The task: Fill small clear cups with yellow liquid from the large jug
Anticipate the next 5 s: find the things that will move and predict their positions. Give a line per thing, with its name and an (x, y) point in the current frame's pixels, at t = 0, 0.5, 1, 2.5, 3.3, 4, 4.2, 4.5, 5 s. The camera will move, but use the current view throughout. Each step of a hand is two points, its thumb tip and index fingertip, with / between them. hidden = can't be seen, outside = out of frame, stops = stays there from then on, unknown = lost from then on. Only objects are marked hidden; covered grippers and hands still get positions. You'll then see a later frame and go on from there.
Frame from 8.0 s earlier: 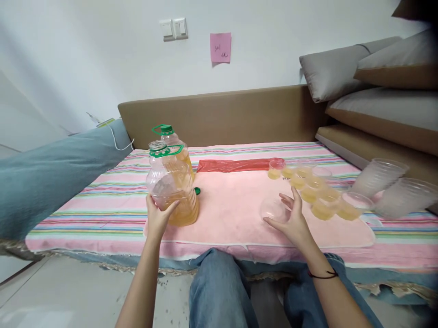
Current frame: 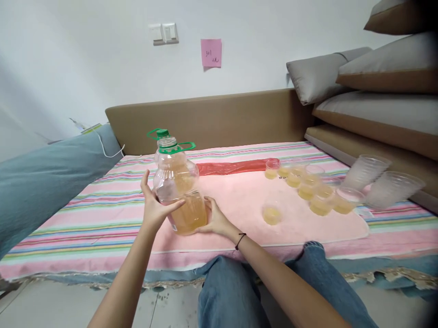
small clear plastic cup: (272, 213) (272, 213) (272, 213) (276, 174) (279, 177) stops
stack of empty clear cups: (392, 190) (392, 190) (392, 190) (392, 190) (392, 190) (408, 180) (351, 191) (310, 207) (311, 207)
right hand: (194, 233)/(203, 198) (219, 215)/(224, 189) (297, 210)/(291, 202) (294, 224)/(287, 213) (413, 199)/(396, 197) (391, 191)/(401, 190) (360, 204)/(348, 196) (320, 225)/(307, 210) (321, 227)/(309, 211)

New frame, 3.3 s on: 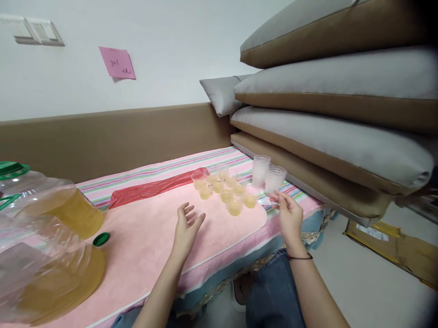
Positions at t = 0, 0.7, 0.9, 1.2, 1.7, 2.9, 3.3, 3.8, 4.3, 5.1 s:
large uncapped plastic jug: (45, 266) (45, 266) (45, 266) (45, 266) (45, 266) (45, 266) (45, 266) (45, 266) (36, 270) (15, 282)
small clear plastic cup: hidden hidden hidden hidden hidden (189, 229) (189, 231) (188, 241) stops
stack of empty clear cups: (274, 179) (278, 179) (242, 199) (211, 227) (212, 227) (277, 183) (276, 183) (270, 189) stops
left hand: (203, 211)/(189, 203) (203, 214)/(195, 206) (198, 213)/(194, 204) (195, 216)/(183, 202) (193, 217)/(173, 203) (197, 230)/(180, 208) (193, 236)/(179, 210) (139, 238)/(125, 226) (56, 282)/outside outside
right hand: (278, 195)/(274, 193) (269, 191)/(278, 186) (244, 213)/(243, 203) (217, 244)/(214, 228) (221, 245)/(217, 228) (274, 185)/(275, 186) (266, 192)/(282, 185) (260, 200)/(292, 179) (208, 219)/(228, 191) (145, 263)/(136, 242)

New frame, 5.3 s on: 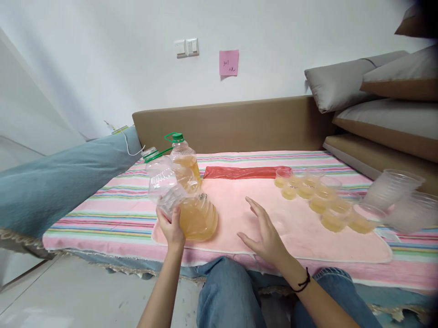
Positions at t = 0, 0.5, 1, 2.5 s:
large uncapped plastic jug: (181, 199) (245, 212) (355, 240) outside
left hand: (176, 206)/(161, 197) (229, 221)/(220, 199) (352, 261)/(286, 206) (378, 274)/(346, 230)
right hand: (241, 229)/(248, 202) (285, 312)/(304, 237) outside/(399, 279) outside

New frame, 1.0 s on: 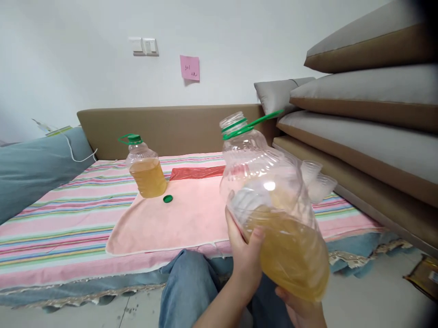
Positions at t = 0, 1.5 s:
large uncapped plastic jug: (274, 214) (325, 252)
left hand: (259, 226)/(230, 197) (285, 234)/(274, 209)
right hand: (279, 279)/(300, 236) (358, 300)/(388, 263)

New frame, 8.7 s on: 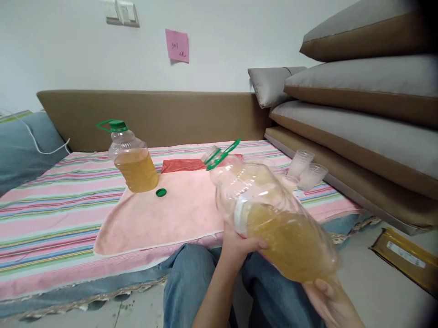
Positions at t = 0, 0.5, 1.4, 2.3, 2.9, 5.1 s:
large uncapped plastic jug: (270, 214) (168, 194) (134, 189) (136, 186) stops
small clear plastic cup: (234, 204) (234, 204) (234, 204) (234, 204) (236, 198) (256, 175)
left hand: (272, 248)/(245, 195) (171, 205)/(117, 178) (132, 202)/(118, 172) (234, 213)/(220, 193) (242, 200)/(227, 185) (247, 180)/(239, 178)
right hand: (312, 276)/(305, 233) (201, 246)/(196, 207) (144, 238)/(160, 198) (250, 196)/(246, 197) (252, 205)/(246, 199) unknown

